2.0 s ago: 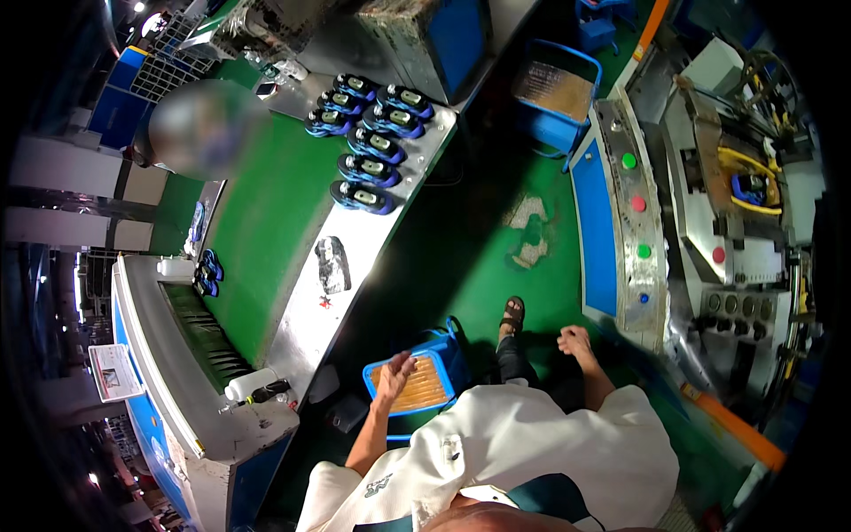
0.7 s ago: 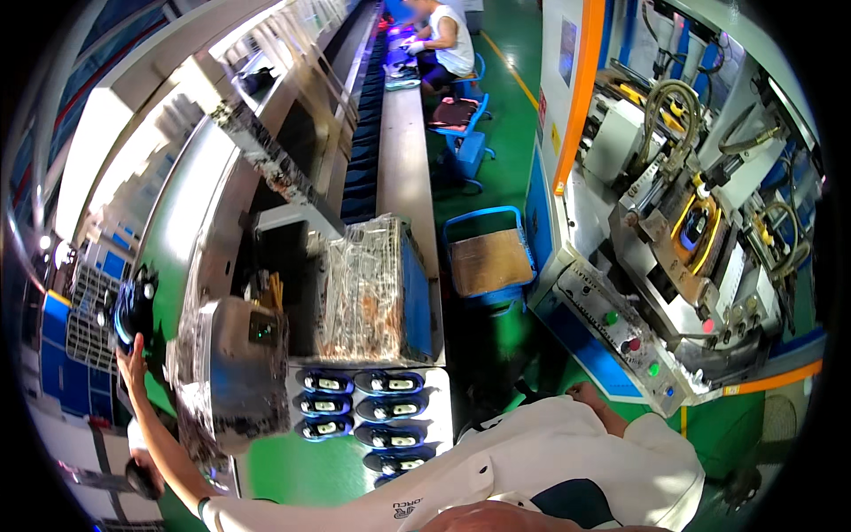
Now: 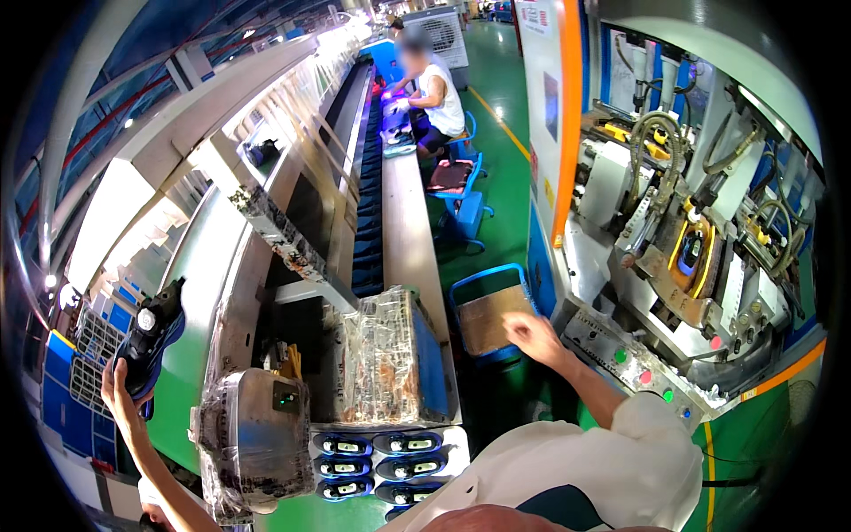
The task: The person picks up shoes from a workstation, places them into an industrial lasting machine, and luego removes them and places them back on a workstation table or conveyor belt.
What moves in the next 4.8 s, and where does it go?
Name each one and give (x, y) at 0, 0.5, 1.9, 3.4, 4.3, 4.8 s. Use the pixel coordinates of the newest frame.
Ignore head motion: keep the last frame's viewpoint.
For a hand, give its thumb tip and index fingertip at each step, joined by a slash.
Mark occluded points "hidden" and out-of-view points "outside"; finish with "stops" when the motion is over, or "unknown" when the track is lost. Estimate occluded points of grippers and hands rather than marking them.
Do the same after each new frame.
black and blue sneaker: (150, 339) (546, 309) (687, 258) hidden hidden hidden
black and blue sneaker: (690, 251) (690, 251) (616, 283) outside outside outside
left hand: (115, 360)/(116, 354) (529, 286)/(521, 259) (601, 305)/(589, 296) outside outside (381, 489)/(369, 498)
right hand: (510, 335)/(507, 320) (567, 361)/(582, 301) (688, 245)/(699, 245) (428, 331)/(421, 326) unknown

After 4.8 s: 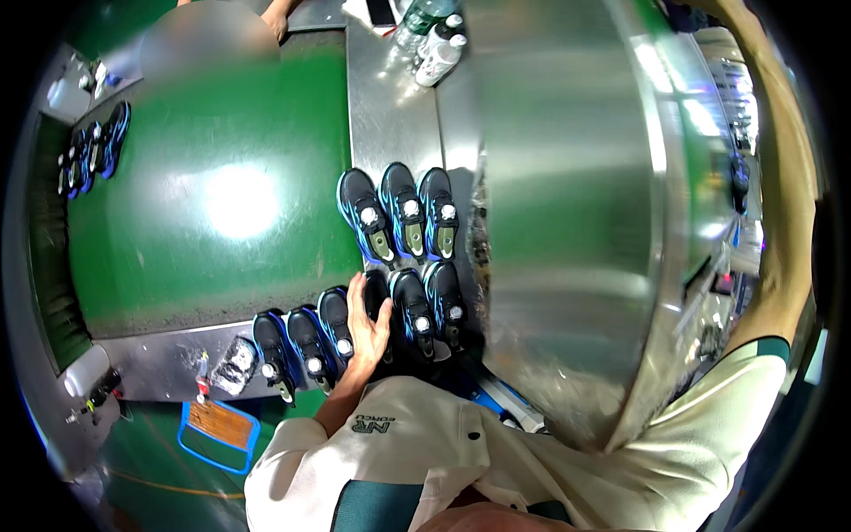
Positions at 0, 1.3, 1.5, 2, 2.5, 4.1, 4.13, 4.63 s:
black and blue sneaker: hidden (527, 519) outside outside (525, 488) hidden hidden (541, 491)
mint green and black sneaker: hidden (535, 504) (535, 504) (534, 498) (570, 460) (360, 385) (384, 372) (442, 422)
left hand: (388, 302)/(363, 279) (529, 516)/(533, 503) (533, 508)/(530, 496) (532, 494)/(531, 490) (560, 455)/(562, 432) (349, 371)/(351, 366) (352, 373)/(354, 367) (414, 423)/(407, 408)
right hand: outside (516, 517)/(515, 511) outside outside (529, 485)/(526, 496) (512, 391)/(511, 388) (508, 392)/(507, 389) (496, 440)/(499, 439)

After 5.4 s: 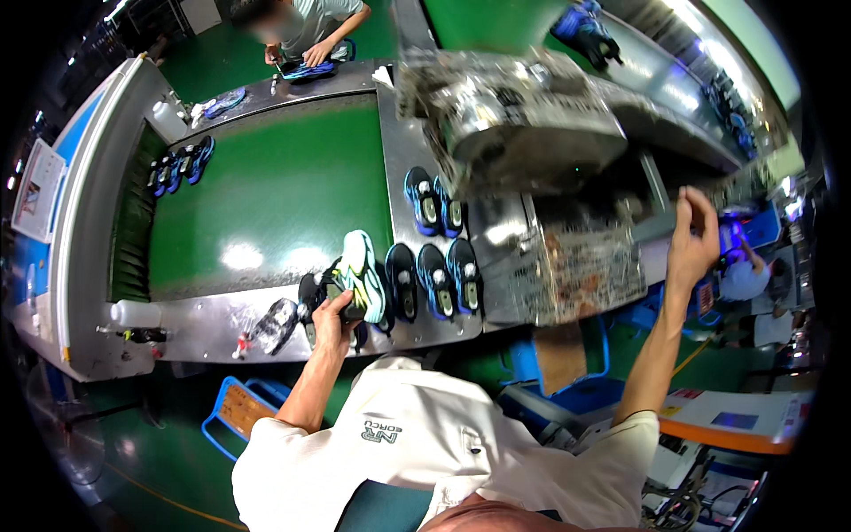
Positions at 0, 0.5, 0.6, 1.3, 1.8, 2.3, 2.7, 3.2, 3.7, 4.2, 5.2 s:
black and blue sneaker: hidden hidden hidden hidden hidden outside outside outside (595, 531) (572, 466) (340, 210)
mint green and black sneaker: (356, 277) (337, 197) (336, 185) (388, 124) (375, 123) (362, 122) stops
black and blue sneaker: (585, 33) (590, 36) (578, 24) (552, 11) (594, 1) (678, 447) outside outside outside outside hidden
left hand: (349, 293)/(349, 292) (333, 206)/(329, 208) (332, 194)/(324, 197) (392, 150)/(372, 144) (460, 319)/(470, 310) (609, 450)/(631, 411) outside/(566, 531) outside/(572, 530) (585, 504)/(587, 492) (536, 458)/(531, 442) (339, 220)/(333, 221)
right hand: (684, 201)/(687, 193) (600, 9)/(607, 30) (592, 3)/(601, 22) outside/(572, 3) unknown

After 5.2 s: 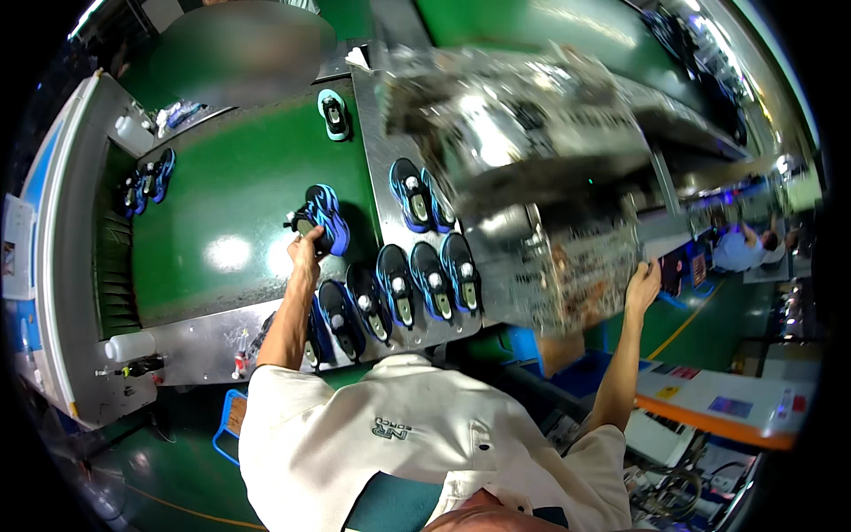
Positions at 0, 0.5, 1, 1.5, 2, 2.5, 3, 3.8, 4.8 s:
black and blue sneaker: (320, 221) (303, 123) (311, 127) (311, 127) (311, 127) (311, 127) hidden hidden hidden
left hand: (321, 229)/(315, 230) (316, 142)/(300, 131) (365, 250)/(370, 252) (640, 378)/(644, 367) (729, 484)/(734, 478) (704, 500)/(723, 481) (575, 341)/(607, 295) (717, 379)/(694, 384) (721, 380)/(752, 299)
right hand: (643, 267)/(652, 261) (651, 296)/(660, 290) (644, 267)/(649, 265) (632, 239)/(628, 245) (623, 238)/(622, 233) (622, 243)/(627, 230) (623, 244)/(628, 232) (623, 247)/(629, 237) (624, 26)/(646, 16)

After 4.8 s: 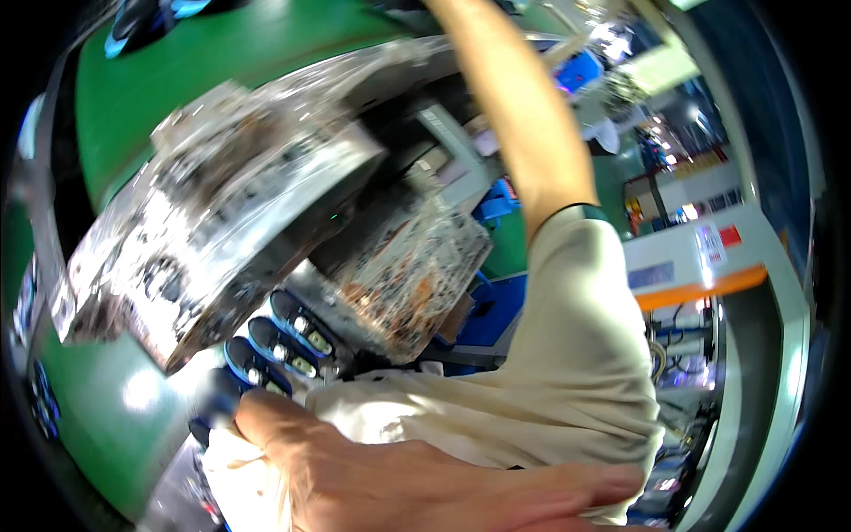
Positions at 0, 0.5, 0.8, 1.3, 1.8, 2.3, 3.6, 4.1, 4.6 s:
black and blue sneaker: hidden hidden hidden (433, 264) (438, 256) (428, 235) (424, 243) (425, 244) (424, 236)
left hand: outside/(598, 467) outside/(364, 531) (291, 344)/(356, 305) (430, 357)/(379, 283) (428, 320)/(416, 271) (436, 324)/(434, 291) (606, 479)/(673, 445) (616, 421)/(629, 432) (491, 292)/(531, 294)
right hand: outside outside (411, 10)/outside (474, 222)/(490, 193) (467, 235)/(449, 213) (426, 257)/(441, 217) (435, 252)/(447, 212) (438, 251)/(450, 210) (430, 248)/(444, 209)

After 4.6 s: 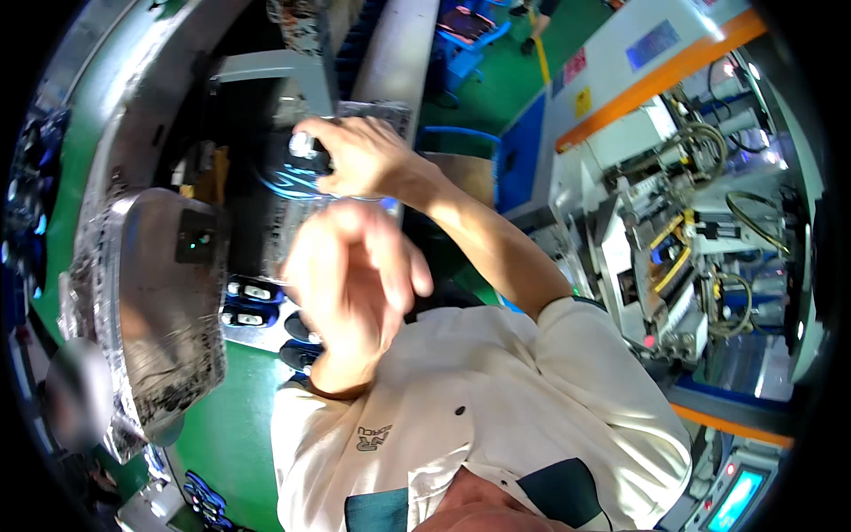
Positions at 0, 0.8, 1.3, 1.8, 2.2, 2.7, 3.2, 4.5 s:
black and blue sneaker: (668, 251) (668, 251) (668, 251) (668, 251) (668, 251) (659, 249) (655, 266) (418, 390)
black and blue sneaker: (312, 170) (312, 166) (314, 178) (581, 250) (649, 336) (667, 376) (664, 263) hidden
left hand: (287, 234)/(355, 191) (351, 224)/(372, 200) (654, 479)/(689, 411) (720, 462)/(703, 456) (723, 340)/(699, 362) (649, 260)/(648, 236) (635, 267)/(629, 262) (426, 399)/(423, 394)
right hand: (329, 176)/(313, 130) (332, 173)/(319, 128) (320, 179)/(303, 144) (576, 283)/(594, 247) (644, 351)/(651, 342) (667, 384)/(670, 391) (675, 263)/(676, 274) (558, 240)/(550, 233)

